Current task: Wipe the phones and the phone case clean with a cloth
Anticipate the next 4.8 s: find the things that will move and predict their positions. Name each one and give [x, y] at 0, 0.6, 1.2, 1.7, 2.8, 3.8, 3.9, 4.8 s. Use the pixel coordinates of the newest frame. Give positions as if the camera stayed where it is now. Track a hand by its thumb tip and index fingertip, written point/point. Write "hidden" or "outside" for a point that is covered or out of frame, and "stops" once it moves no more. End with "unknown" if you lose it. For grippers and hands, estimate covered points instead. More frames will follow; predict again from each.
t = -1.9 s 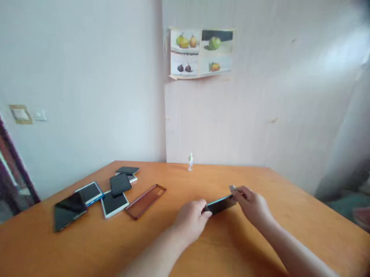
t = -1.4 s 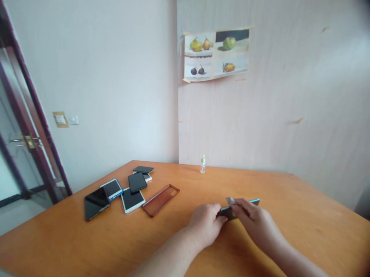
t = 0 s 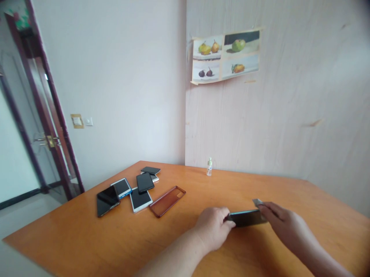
black phone with blue edge: [246, 219] [243, 218] [248, 216] [247, 217] [246, 217] [245, 218] [258, 217] [249, 219]
small grey cleaning cloth: [257, 202] [253, 202] [270, 199] [267, 209] [263, 208] [248, 209] [238, 212] [268, 206]
right hand: [260, 207]/[257, 209] [257, 207]/[252, 207] [273, 201]/[270, 201] [268, 205]/[263, 205] [266, 206]/[259, 203] [248, 215]/[240, 208] [238, 221]/[228, 211] [269, 203]/[270, 212]

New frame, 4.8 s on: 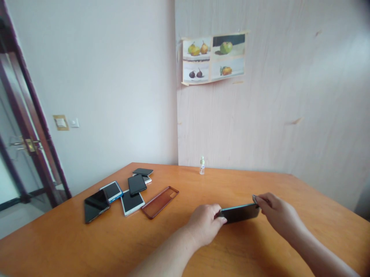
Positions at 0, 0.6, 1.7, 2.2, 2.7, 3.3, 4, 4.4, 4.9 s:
black phone with blue edge: [239, 214] [243, 212] [235, 214] [234, 211] [232, 209] [230, 209] [234, 211] [238, 213] [237, 213]
small grey cleaning cloth: [256, 200] [227, 209] [244, 200] [250, 194] [252, 211] [247, 205] [249, 193] [253, 195] [252, 198]
right hand: [257, 197]/[258, 206] [233, 214]/[226, 213] [247, 199]/[245, 206] [255, 196]/[253, 205] [253, 210]/[255, 217] [251, 206]/[250, 207] [251, 196]/[250, 194] [255, 191]/[255, 193] [256, 196]/[254, 198]

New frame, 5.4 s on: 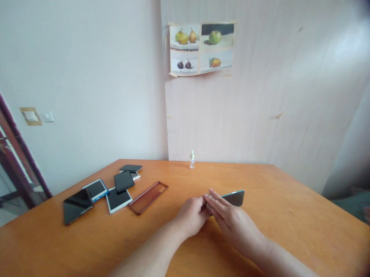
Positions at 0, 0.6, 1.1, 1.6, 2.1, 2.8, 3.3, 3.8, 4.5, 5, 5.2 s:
black phone with blue edge: [230, 200] [230, 198] [219, 203] [223, 200] [220, 199] outside outside outside outside outside outside
small grey cleaning cloth: [208, 202] [209, 206] [226, 192] [238, 188] [235, 186] [223, 239] outside outside outside hidden outside
left hand: [211, 210]/[212, 210] [212, 209]/[211, 212] [211, 209]/[209, 212] [211, 209]/[206, 212] [207, 202]/[204, 201] outside outside outside outside outside outside
right hand: [216, 211]/[205, 197] [217, 211]/[207, 195] [230, 196]/[223, 187] [238, 187]/[233, 192] [238, 185]/[238, 194] [229, 251]/[225, 247] outside unknown

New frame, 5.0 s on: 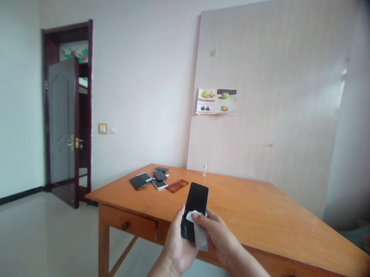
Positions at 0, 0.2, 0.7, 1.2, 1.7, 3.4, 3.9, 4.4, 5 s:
black phone with blue edge: [195, 211] [198, 219] [198, 219] [197, 214] [196, 215] [192, 215] [195, 219] stops
small grey cleaning cloth: [198, 229] [202, 212] [200, 222] [197, 232] [194, 233] hidden [205, 212] [209, 211] [205, 210]
left hand: [188, 208]/[197, 209] [190, 212]/[200, 211] [190, 212]/[200, 213] [189, 214]/[199, 214] stops
right hand: [197, 211]/[196, 210] [201, 198]/[200, 200] [197, 206]/[197, 205] [193, 215]/[194, 212] [192, 216]/[193, 217] unknown

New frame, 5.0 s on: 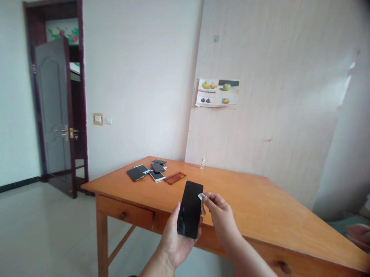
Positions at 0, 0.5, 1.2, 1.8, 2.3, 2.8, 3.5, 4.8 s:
small grey cleaning cloth: [202, 202] [200, 202] [199, 203] [195, 197] [198, 188] [196, 188] [192, 193] [180, 227]
right hand: [205, 196]/[204, 198] [202, 200]/[202, 201] [199, 199]/[195, 207] [200, 208]/[191, 197] [203, 201]/[195, 187] [202, 203]/[193, 189] [198, 209]/[189, 196] [194, 234]/[180, 225]

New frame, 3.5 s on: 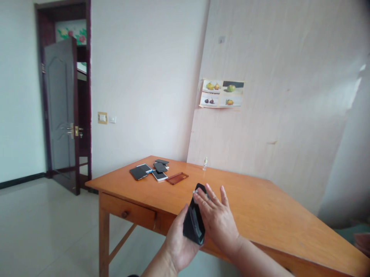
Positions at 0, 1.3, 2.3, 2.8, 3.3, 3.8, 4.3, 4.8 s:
black phone with blue edge: [195, 215] [193, 208] [194, 210] [194, 213] [195, 215] [197, 208] [206, 196] [215, 185]
small grey cleaning cloth: [195, 194] [182, 228] [190, 214] [193, 204] [197, 191] [204, 184] [215, 179] [219, 175]
left hand: [189, 206]/[199, 205] [186, 205]/[200, 210] [188, 206]/[200, 208] [186, 206]/[199, 208] [185, 206]/[199, 207] [190, 198]/[202, 200] [201, 188]/[210, 191] [212, 178]/[219, 182]
right hand: [202, 210]/[192, 197] [197, 236]/[183, 226] [201, 228]/[188, 216] [202, 219]/[191, 206] [205, 208]/[194, 195] [213, 200]/[201, 187] [223, 193]/[212, 180] [226, 186]/[217, 176]

